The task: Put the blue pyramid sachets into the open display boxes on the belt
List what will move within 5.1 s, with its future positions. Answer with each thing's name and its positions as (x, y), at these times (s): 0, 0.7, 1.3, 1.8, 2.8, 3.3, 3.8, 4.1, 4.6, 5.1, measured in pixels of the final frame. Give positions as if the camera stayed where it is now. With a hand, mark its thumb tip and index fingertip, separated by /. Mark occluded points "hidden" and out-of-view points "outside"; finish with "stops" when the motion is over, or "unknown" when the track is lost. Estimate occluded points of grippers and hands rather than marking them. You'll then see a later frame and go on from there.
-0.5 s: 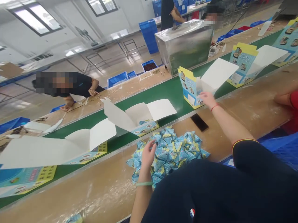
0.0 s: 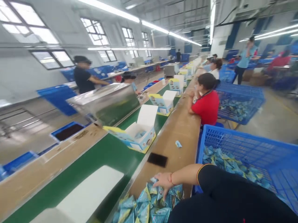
open blue and yellow display box: (164, 103) (164, 103) (164, 103) (164, 103) (158, 114) (155, 120) stops
blue pyramid sachet: hidden (173, 178) (175, 150) (184, 145) hidden hidden hidden hidden hidden hidden
small bunch of blue pyramid sachets: hidden hidden hidden hidden hidden hidden hidden hidden (225, 152) (189, 153)
right hand: (165, 201)/(153, 193) (175, 176)/(169, 176) (173, 154)/(173, 146) (183, 150)/(184, 142) (159, 105)/(161, 98) unknown

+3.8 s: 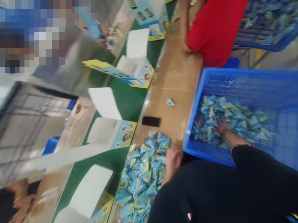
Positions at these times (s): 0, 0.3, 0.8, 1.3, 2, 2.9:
small bunch of blue pyramid sachets: hidden hidden (228, 104) (175, 118) (155, 130) (153, 154)
blue pyramid sachet: hidden hidden hidden (102, 172) (125, 204) outside
left hand: (178, 153)/(182, 151) (178, 149)/(181, 149) (175, 138)/(176, 134) (113, 162)/(109, 158) (130, 200)/(122, 203) outside

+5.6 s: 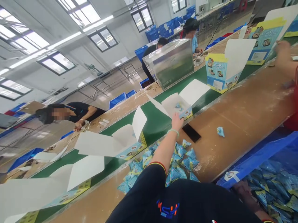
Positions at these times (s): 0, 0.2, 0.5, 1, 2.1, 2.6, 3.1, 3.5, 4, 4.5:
open blue and yellow display box: (178, 108) (176, 111) (175, 113) (171, 112) (165, 117) stops
handful of blue pyramid sachets: hidden hidden hidden outside (215, 154) (214, 147) (213, 140) (222, 139) (227, 147) (214, 143)
blue pyramid sachet: hidden hidden hidden hidden (175, 138) (69, 199) hidden hidden hidden hidden
blue pyramid sachet: hidden hidden hidden hidden hidden hidden hidden (194, 166) (193, 145) (163, 157)
left hand: (182, 120)/(179, 113) (184, 128)/(182, 121) (185, 131)/(183, 123) (191, 127)/(187, 120) (155, 140)/(178, 128) (81, 212)/(73, 187) (142, 179)/(140, 177) (193, 172)/(193, 168) (187, 154)/(188, 157) (159, 162)/(159, 166)

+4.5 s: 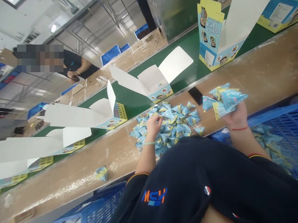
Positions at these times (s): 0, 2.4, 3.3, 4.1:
handful of blue pyramid sachets: (224, 101) (196, 112) (186, 134) (215, 102)
blue pyramid sachet: (167, 115) (139, 123) (117, 124) (150, 127)
left hand: (163, 118)/(162, 121) (141, 126)/(135, 121) (126, 126)/(131, 125) (152, 125)/(148, 123)
right hand: (233, 96)/(230, 94) (190, 110)/(186, 111) (184, 133)/(182, 135) (202, 117)/(199, 102)

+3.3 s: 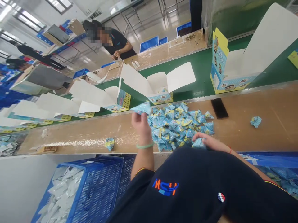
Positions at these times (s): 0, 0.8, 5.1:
handful of blue pyramid sachets: (199, 143) (252, 125) hidden
blue pyramid sachet: (142, 108) (165, 121) hidden
left hand: (149, 113)/(152, 114) (168, 121)/(165, 117) (193, 124)/(190, 123)
right hand: (199, 141)/(194, 142) (229, 134)/(231, 117) (231, 158)/(235, 164)

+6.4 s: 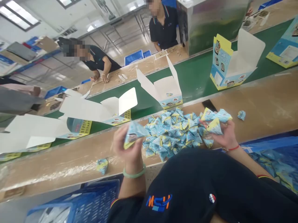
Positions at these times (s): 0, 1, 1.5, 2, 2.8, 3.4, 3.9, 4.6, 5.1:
open blue and yellow display box: (168, 93) (168, 93) (168, 93) (168, 93) (168, 93) (168, 93) (168, 93) (145, 107) (136, 110)
small bunch of blue pyramid sachets: (216, 120) (200, 127) (218, 116) (237, 104) (218, 119) (194, 120) (203, 114) (193, 108) hidden
blue pyramid sachet: (134, 133) (144, 113) (147, 117) (150, 123) hidden hidden hidden hidden hidden
left hand: (130, 139)/(116, 128) (138, 114)/(137, 111) unknown
right hand: (225, 115)/(213, 113) (199, 122)/(192, 123) unknown

